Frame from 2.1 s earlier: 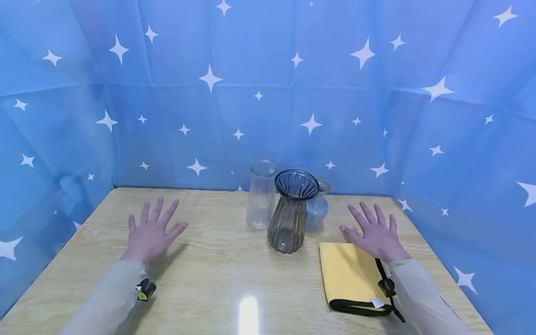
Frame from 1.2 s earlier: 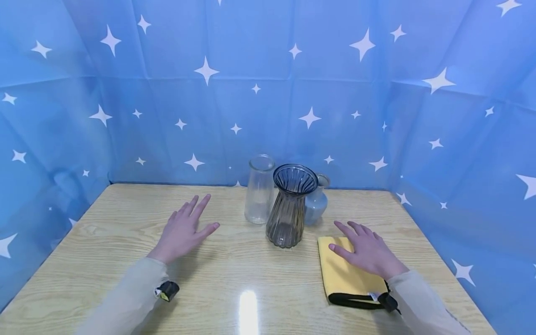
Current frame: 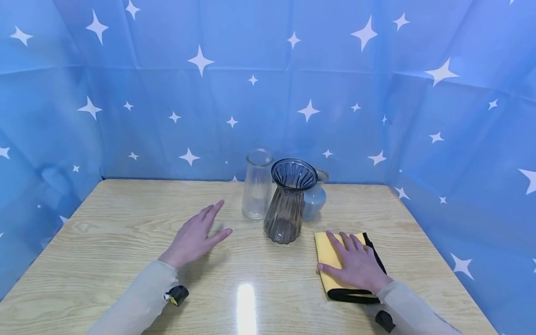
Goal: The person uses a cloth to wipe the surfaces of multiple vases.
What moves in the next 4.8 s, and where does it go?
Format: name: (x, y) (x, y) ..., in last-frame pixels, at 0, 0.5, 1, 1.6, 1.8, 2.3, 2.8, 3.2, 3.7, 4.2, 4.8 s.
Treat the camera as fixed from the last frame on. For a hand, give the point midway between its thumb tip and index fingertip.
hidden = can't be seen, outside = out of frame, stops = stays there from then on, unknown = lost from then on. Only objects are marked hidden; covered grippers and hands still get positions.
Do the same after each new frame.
yellow cloth with black trim: (342, 268) (336, 268) (336, 263) (329, 253) (325, 249) (322, 243) (318, 232) (302, 226) (279, 233) (273, 237) (277, 258)
dark ribbed glass vase: (287, 203) (287, 203) (287, 203) (287, 203) (287, 203) (288, 202) (285, 206) (271, 212) (256, 213) stops
left hand: (232, 215) (232, 216) (232, 216) (251, 218) (266, 215) (288, 206) (286, 209) (274, 218) (261, 218) stops
right hand: (330, 248) (326, 250) (329, 238) (323, 224) (321, 220) (321, 213) (322, 199) (307, 194) (284, 197) (282, 200) (282, 220)

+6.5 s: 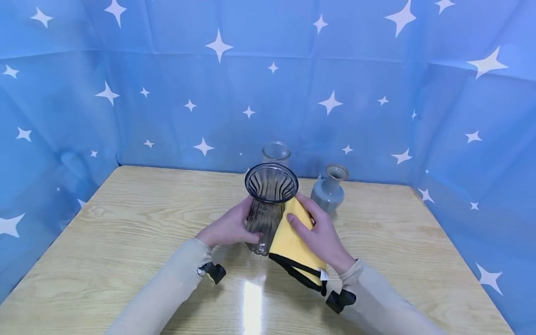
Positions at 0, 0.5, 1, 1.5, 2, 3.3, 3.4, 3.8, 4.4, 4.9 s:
yellow cloth with black trim: (293, 243) (296, 228) (293, 249) (296, 261) (297, 266) (308, 226) (307, 226) (300, 241) (299, 263) (303, 271)
left hand: (272, 216) (270, 217) (270, 216) (271, 217) (271, 217) (274, 213) (274, 212) (282, 218) stops
right hand: (298, 203) (306, 188) (296, 213) (295, 227) (292, 237) (315, 187) (315, 189) (305, 207) (301, 227) (299, 236)

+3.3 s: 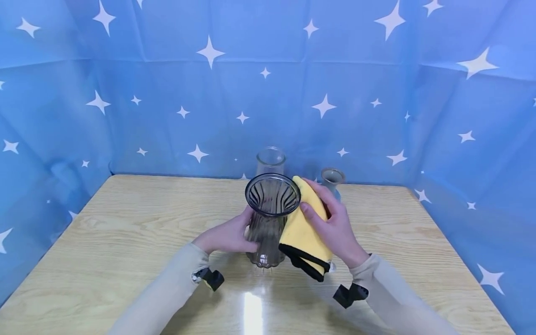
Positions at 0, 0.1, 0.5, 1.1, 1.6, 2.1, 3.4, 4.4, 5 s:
yellow cloth with black trim: (304, 232) (303, 231) (296, 247) (297, 270) (301, 277) (302, 275) (301, 246) (304, 278) (304, 284)
left hand: (269, 219) (269, 218) (278, 224) stops
right hand: (309, 192) (309, 193) (300, 211) (298, 232) (296, 241) (297, 237) (307, 208) (301, 240) (299, 252)

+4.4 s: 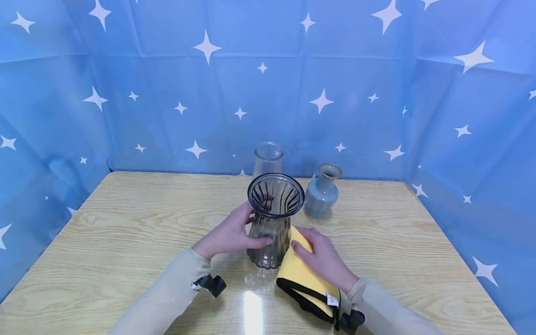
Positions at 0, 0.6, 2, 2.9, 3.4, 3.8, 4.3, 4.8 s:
yellow cloth with black trim: (301, 272) (302, 278) (305, 233) (297, 262) (299, 267) (300, 273) (302, 263) (302, 240)
right hand: (299, 235) (297, 246) (311, 194) (294, 226) (293, 232) (292, 244) (295, 225) (302, 198)

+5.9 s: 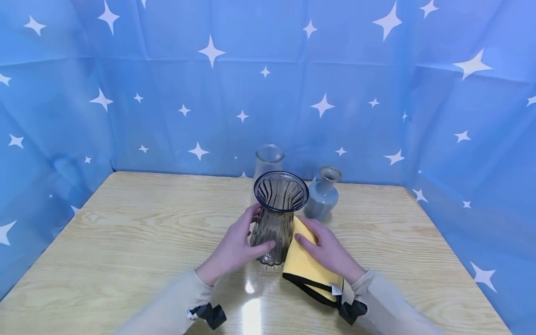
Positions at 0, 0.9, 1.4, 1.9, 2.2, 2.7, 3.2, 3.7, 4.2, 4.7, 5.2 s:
yellow cloth with black trim: (307, 262) (300, 271) (298, 243) (298, 241) (300, 256) (299, 275) (300, 275) (301, 252) (310, 231) (302, 245) (299, 263)
left hand: (276, 221) (277, 218) (276, 218) (276, 217) (276, 217) (277, 217) (276, 215) (273, 215) (275, 217) (279, 214) (278, 210)
right hand: (302, 225) (299, 231) (302, 205) (306, 199) (300, 219) (299, 244) (297, 240) (301, 213) (309, 188) (300, 213) (296, 226)

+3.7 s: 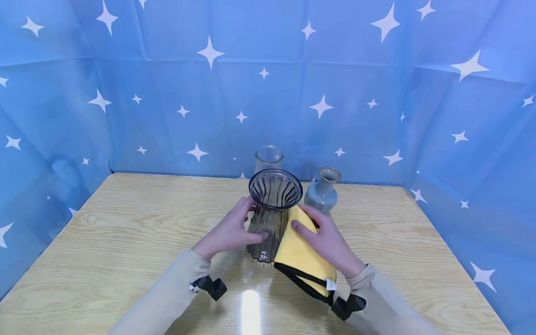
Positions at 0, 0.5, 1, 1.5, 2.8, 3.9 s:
yellow cloth with black trim: (301, 253) (309, 231) (302, 245) (299, 264) (299, 254) (297, 255)
right hand: (300, 214) (308, 189) (299, 213) (296, 227) (297, 217) (298, 219)

